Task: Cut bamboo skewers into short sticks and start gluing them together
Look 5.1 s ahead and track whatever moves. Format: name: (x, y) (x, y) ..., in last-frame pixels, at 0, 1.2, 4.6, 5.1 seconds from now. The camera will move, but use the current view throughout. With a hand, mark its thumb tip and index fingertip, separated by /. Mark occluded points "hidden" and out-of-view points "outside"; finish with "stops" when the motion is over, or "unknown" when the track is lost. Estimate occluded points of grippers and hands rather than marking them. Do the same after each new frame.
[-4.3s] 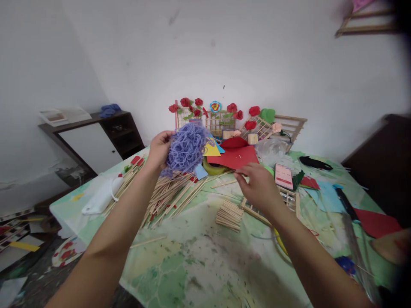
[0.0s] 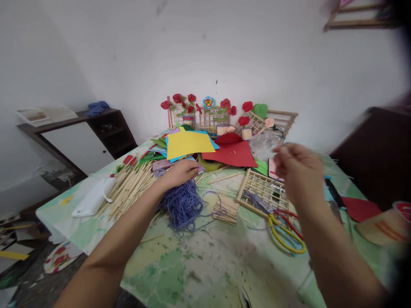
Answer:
left hand: (201, 169)/(202, 174) (196, 194)/(198, 190) unknown

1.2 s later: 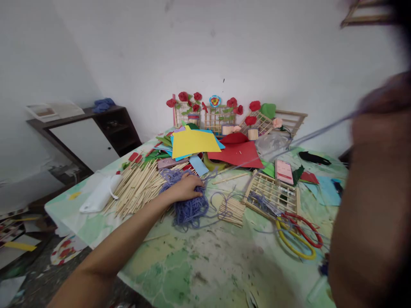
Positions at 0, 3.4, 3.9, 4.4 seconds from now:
tangled bundle of purple yarn: (188, 204) hidden hidden (212, 194)

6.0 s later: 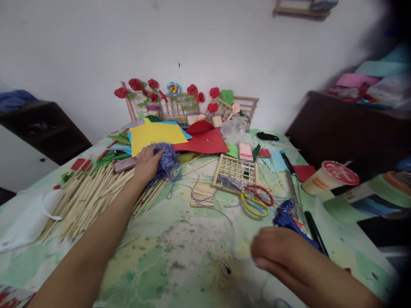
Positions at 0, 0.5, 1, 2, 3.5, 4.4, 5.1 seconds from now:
tangled bundle of purple yarn: (162, 163) (157, 162) (157, 162) (157, 162) (157, 162) (157, 160) (145, 161)
scissors with red and yellow handles: (250, 195) (244, 195) (247, 197) (265, 192) (254, 217) (236, 207) (174, 188)
left hand: (159, 158)/(164, 151) (178, 182)/(186, 176) (234, 189)/(233, 189) (246, 176)/(249, 169) (184, 150)/(187, 150) (158, 161)/(154, 170) (153, 168)/(153, 172)
right hand: (255, 273)/(254, 276) (247, 195)/(249, 193) (261, 204)/(254, 190) (282, 203)/(272, 171) (272, 218)/(269, 194) (230, 225)/(236, 192) (168, 198)/(175, 181)

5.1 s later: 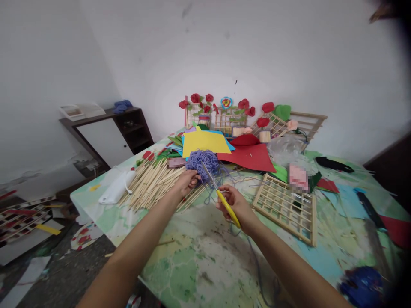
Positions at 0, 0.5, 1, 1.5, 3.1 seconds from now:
scissors with red and yellow handles: (222, 198) (223, 201) (219, 203) (212, 199) (262, 197)
left hand: (199, 171)/(198, 175) (203, 177)/(201, 179) (195, 177)/(193, 180) (194, 178)/(191, 182) unknown
right hand: (213, 206)/(219, 191) (215, 207)/(219, 193) (212, 199)/(214, 203) (206, 193)/(210, 206) (256, 196)/(258, 191)

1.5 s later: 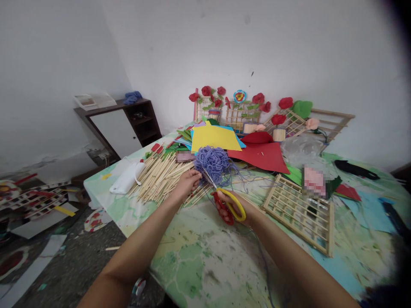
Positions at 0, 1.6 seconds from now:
scissors with red and yellow handles: (223, 198) (276, 200)
right hand: (217, 192)/(220, 205) (268, 199)/(271, 193)

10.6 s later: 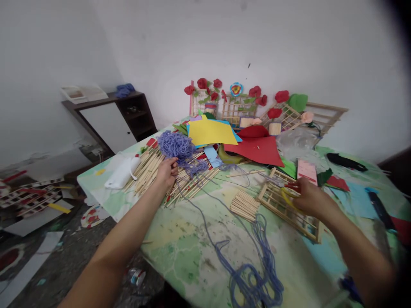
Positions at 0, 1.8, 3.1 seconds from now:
single long bamboo skewer: (145, 243) hidden (153, 248)

